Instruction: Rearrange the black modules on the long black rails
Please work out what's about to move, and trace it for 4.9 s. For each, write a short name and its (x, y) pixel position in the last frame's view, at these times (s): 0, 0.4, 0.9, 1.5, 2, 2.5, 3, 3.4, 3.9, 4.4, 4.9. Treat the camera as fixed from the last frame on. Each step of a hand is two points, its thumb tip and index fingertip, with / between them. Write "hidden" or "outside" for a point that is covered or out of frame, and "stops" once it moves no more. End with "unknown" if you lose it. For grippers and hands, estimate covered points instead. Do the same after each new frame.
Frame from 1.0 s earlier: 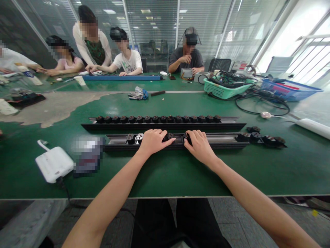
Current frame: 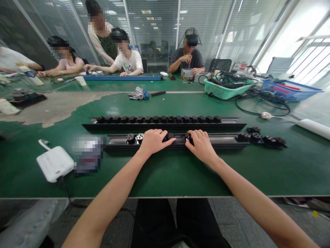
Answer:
right hand: (188, 139)/(187, 135) (188, 139)/(187, 136) (186, 139)/(187, 135) (187, 138)/(188, 135) (188, 138)/(189, 136) (189, 138)/(190, 136) (189, 137)/(191, 136) (191, 137)/(192, 137) (191, 137)/(194, 136) (190, 139)/(191, 135) (191, 139)/(191, 135)

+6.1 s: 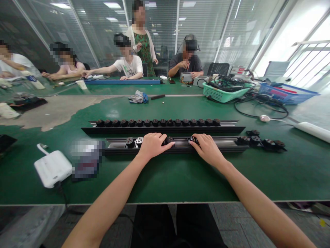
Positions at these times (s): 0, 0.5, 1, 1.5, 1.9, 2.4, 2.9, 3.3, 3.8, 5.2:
black socket module: (195, 140) (196, 140) (197, 140) (197, 140) (197, 141) (198, 140) (199, 140) (200, 140) (201, 140) (204, 140)
right hand: (191, 143)/(191, 138) (192, 142)/(192, 138) (193, 142)/(194, 138) (193, 141)/(194, 138) (193, 141)/(194, 139) (193, 141)/(194, 139) (194, 140)/(196, 139) (195, 140)/(197, 139) (196, 140)/(198, 139) (199, 140)/(201, 138)

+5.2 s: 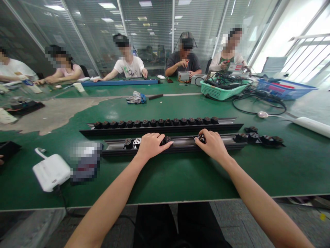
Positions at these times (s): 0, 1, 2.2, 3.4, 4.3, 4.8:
black socket module: (202, 138) (204, 138) (206, 138) (211, 138) (214, 137) (216, 137)
right hand: (197, 138)/(200, 137) (199, 138)/(201, 137) (200, 139)/(202, 137) (205, 137)/(208, 136) (208, 137)/(211, 137) (210, 137)/(213, 137)

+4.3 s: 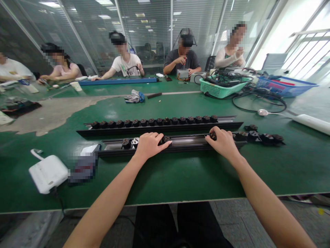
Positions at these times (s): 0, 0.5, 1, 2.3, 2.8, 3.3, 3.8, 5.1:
black socket module: (213, 136) (215, 136) (215, 136) (220, 136) (223, 135) (228, 135) (233, 134) (257, 136)
right hand: (207, 136)/(210, 135) (209, 136)/(212, 136) (209, 135)/(213, 136) (214, 136)/(217, 135) (216, 136)/(220, 135) (220, 136)/(225, 135) (224, 135)/(230, 135) (251, 134)/(256, 134)

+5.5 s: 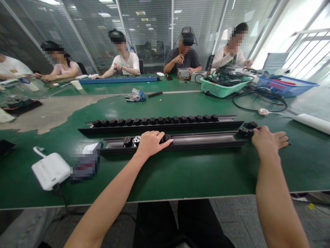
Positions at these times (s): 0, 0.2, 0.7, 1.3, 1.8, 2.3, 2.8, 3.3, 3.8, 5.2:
black socket module: (167, 138) (167, 138) (167, 138) (168, 138) (169, 138) (169, 139) (170, 138) (171, 139) (174, 138) (178, 138)
left hand: (171, 140)/(163, 137) (171, 140)/(163, 137) (165, 135)/(162, 138) stops
right hand: (257, 128)/(256, 128) (229, 127)/(227, 124) (168, 147)/(169, 137) (166, 142)/(165, 137) (166, 141)/(165, 136) (166, 141)/(166, 138) (167, 141)/(166, 138) (169, 141)/(168, 137) (171, 141)/(171, 138) (176, 141)/(175, 138)

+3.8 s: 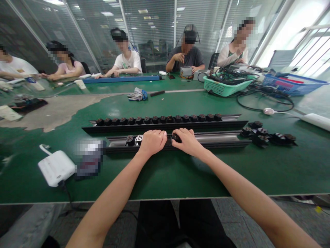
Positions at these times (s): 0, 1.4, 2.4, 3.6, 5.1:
black socket module: (176, 137) (180, 137) (183, 137) (187, 136) (193, 137)
right hand: (173, 140)/(173, 137) (178, 140)/(177, 137) (180, 140)/(179, 137) (184, 141)/(184, 137) (189, 140)/(190, 137)

